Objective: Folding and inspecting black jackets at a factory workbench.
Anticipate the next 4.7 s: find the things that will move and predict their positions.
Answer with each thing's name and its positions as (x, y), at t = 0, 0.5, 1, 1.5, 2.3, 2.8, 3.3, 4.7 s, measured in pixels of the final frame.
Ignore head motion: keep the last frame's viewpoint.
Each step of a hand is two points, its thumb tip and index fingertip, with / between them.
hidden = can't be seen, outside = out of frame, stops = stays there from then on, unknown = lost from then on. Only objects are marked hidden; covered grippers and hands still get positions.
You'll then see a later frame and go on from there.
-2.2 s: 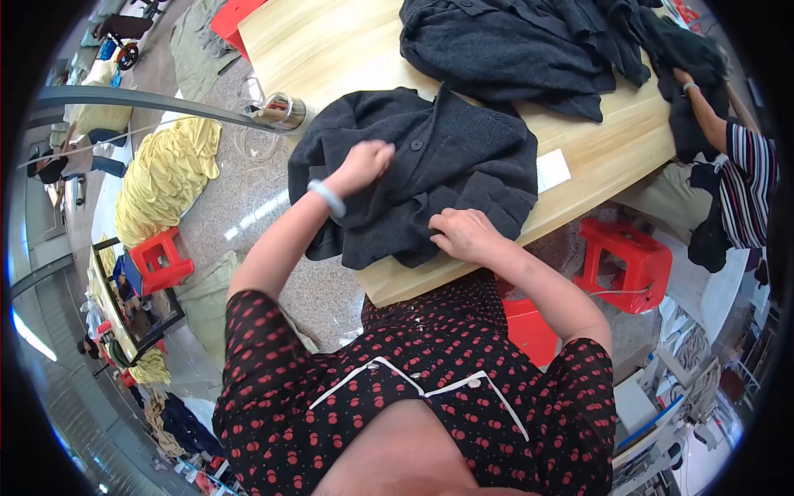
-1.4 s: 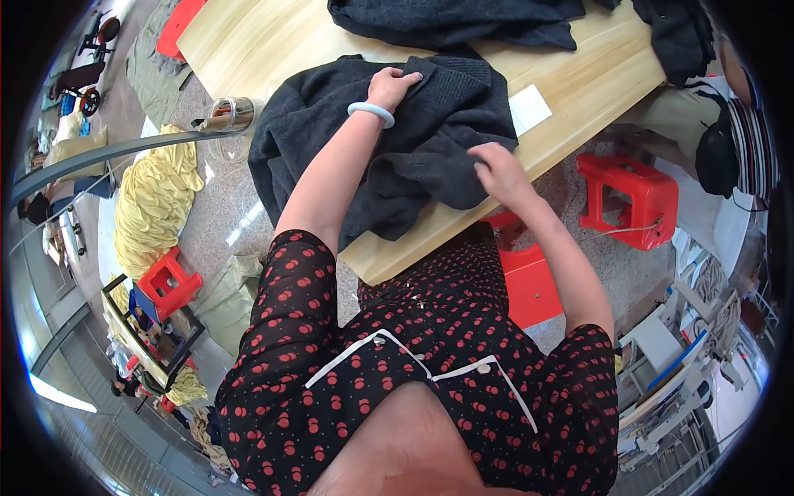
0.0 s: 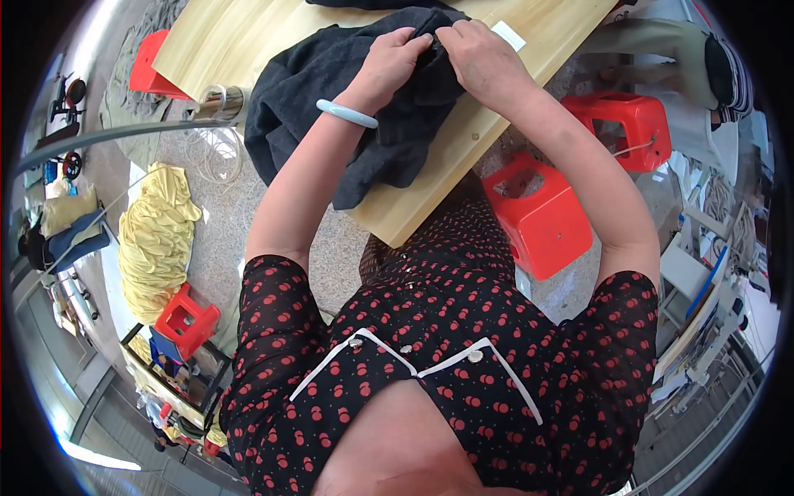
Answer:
black buttoned knit jacket: (354, 102) (359, 97) (366, 84) (352, 97) (365, 103) (359, 105) (359, 105) (352, 100)
left hand: (426, 36)/(427, 47) (454, 72)/(429, 66) (428, 64)/(421, 65) (426, 65)/(424, 56) (373, 137)/(368, 129) (373, 86)/(369, 93) (388, 80)/(388, 85) (385, 68)/(387, 80)
right hand: (456, 46)/(446, 38) (465, 56)/(455, 50) (451, 48)/(448, 50) (447, 43)/(441, 39) (466, 5)/(463, 2) (400, 74)/(380, 74) (425, 77)/(420, 74) (401, 70)/(401, 68)

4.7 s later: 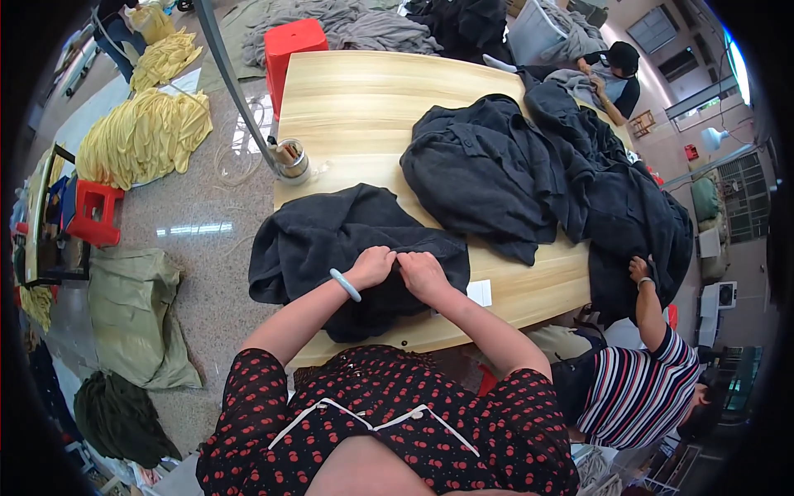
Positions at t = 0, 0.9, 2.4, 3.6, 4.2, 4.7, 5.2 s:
left hand: (394, 255)/(388, 261) (386, 266)/(386, 262) (361, 281)/(353, 274) (358, 270)/(363, 271) (364, 284)/(360, 278) (363, 283)/(363, 281) (349, 271)/(352, 261)
right hand: (402, 267)/(403, 266) (410, 266)/(408, 265) (380, 286)/(375, 280) (376, 278)/(374, 273) (380, 280)/(381, 279) (385, 282)/(381, 278) (430, 253)/(428, 241)

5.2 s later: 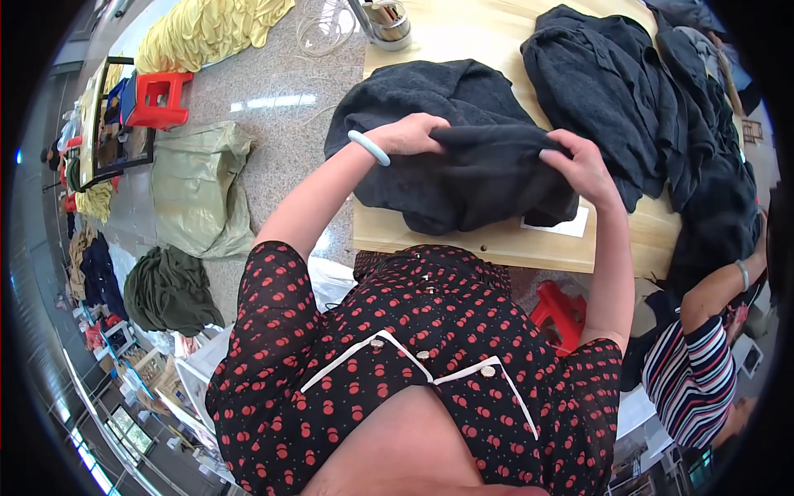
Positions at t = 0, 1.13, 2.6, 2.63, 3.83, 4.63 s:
black buttoned knit jacket: (453, 146) (447, 142) (446, 146) (445, 146) (493, 169) (559, 77)
left hand: (445, 153)/(450, 142) (463, 142)/(459, 147) (460, 162)/(457, 156) (461, 161)/(458, 155) (347, 137)/(356, 140) (382, 139)/(388, 145)
right hand: (545, 156)/(545, 142) (479, 161)/(476, 158) (488, 160)/(486, 161) (490, 159)/(487, 160) (537, 122)/(528, 118) (646, 79)/(644, 98)

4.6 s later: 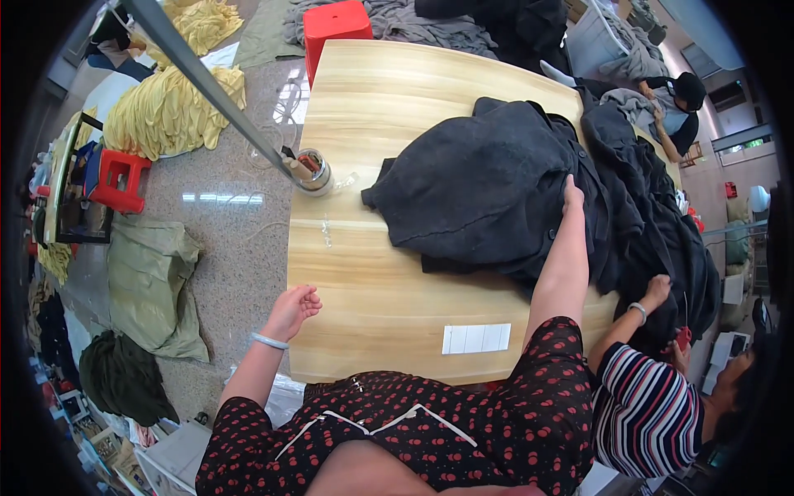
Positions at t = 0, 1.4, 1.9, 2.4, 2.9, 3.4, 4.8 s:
black buttoned knit jacket: (481, 188) (526, 211) stops
black buttoned knit jacket: hidden (452, 381) (525, 299) (408, 314) (370, 304) (372, 310) (398, 301)
left hand: (308, 287)/(314, 291) (475, 231)/(478, 213) (490, 190)/(502, 182) (205, 304)/(232, 287) (246, 302)/(239, 292) (328, 348)/(347, 341) (472, 262)/(471, 246)
right hand: (569, 173)/(569, 190) outside (725, 345)/(731, 326) (600, 119)/(600, 98) (396, 327)/(396, 316) (365, 388)/(368, 374) (452, 304)/(462, 287)

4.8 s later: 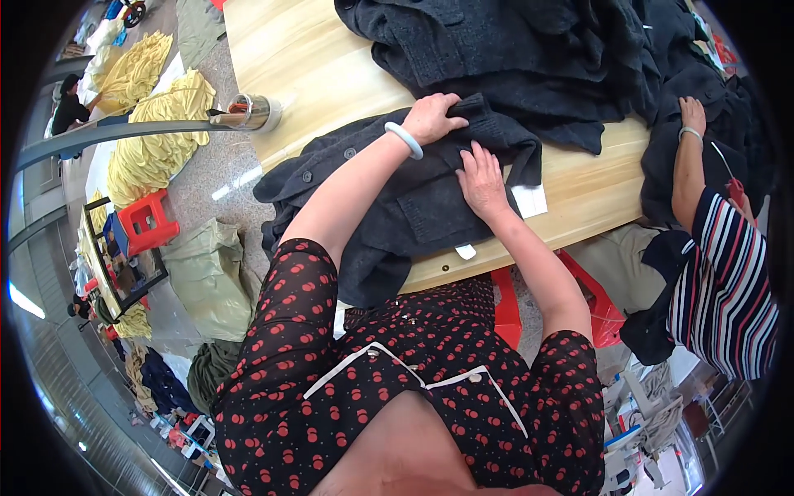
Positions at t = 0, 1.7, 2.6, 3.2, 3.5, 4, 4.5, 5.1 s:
black buttoned knit jacket: (403, 192) (373, 204) (380, 208) (377, 211) (372, 212) (378, 204) (378, 200) (384, 195)
left hand: (463, 119)/(457, 101) (459, 168)/(459, 179) (454, 179)/(446, 177) (454, 190)/(450, 182) (425, 201)/(429, 177) (368, 229)/(370, 209) (400, 201)/(384, 203) (427, 209)/(420, 195)
right hand: (464, 174)/(463, 151) (459, 196)/(458, 187) (468, 178)/(459, 167) (473, 178)/(463, 158) (488, 194)/(477, 183) (484, 164)/(483, 148) (435, 208)/(430, 200) (439, 205)/(434, 202)

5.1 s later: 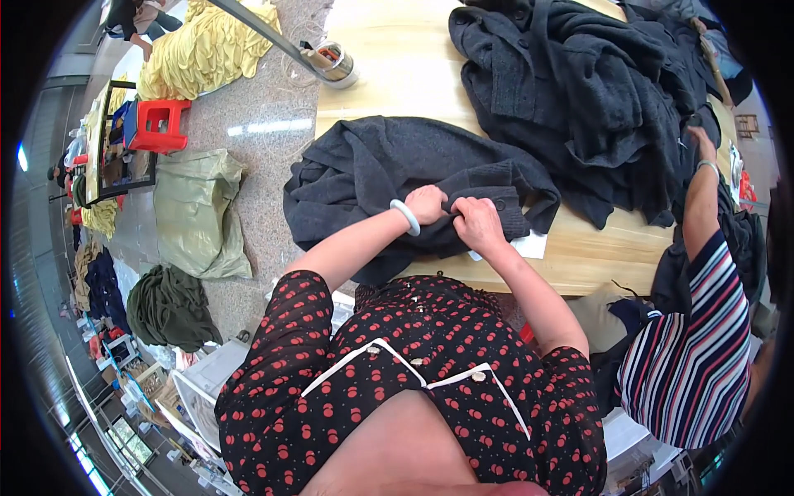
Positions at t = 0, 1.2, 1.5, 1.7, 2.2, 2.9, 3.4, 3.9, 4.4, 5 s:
black buttoned knit jacket: (416, 188) (413, 189) (413, 189) (413, 189) (413, 189) (395, 193) (406, 194) (421, 201) stops
left hand: (445, 217)/(443, 203) (455, 204)/(446, 196) (453, 205)/(445, 201) (452, 203)/(445, 202) (450, 202)/(447, 199) (467, 213)/(464, 206) (378, 190)/(382, 177) (355, 217)/(349, 206) (401, 179)/(395, 177) (439, 190)/(430, 173)
right hand: (462, 216)/(459, 211) (466, 205)/(471, 202) (463, 206)/(470, 207) (465, 206)/(472, 206) (471, 208)/(472, 204) (515, 221)/(513, 202) (539, 214)/(536, 197) (560, 193)/(555, 177) (440, 187)/(438, 171) (446, 198)/(444, 195)

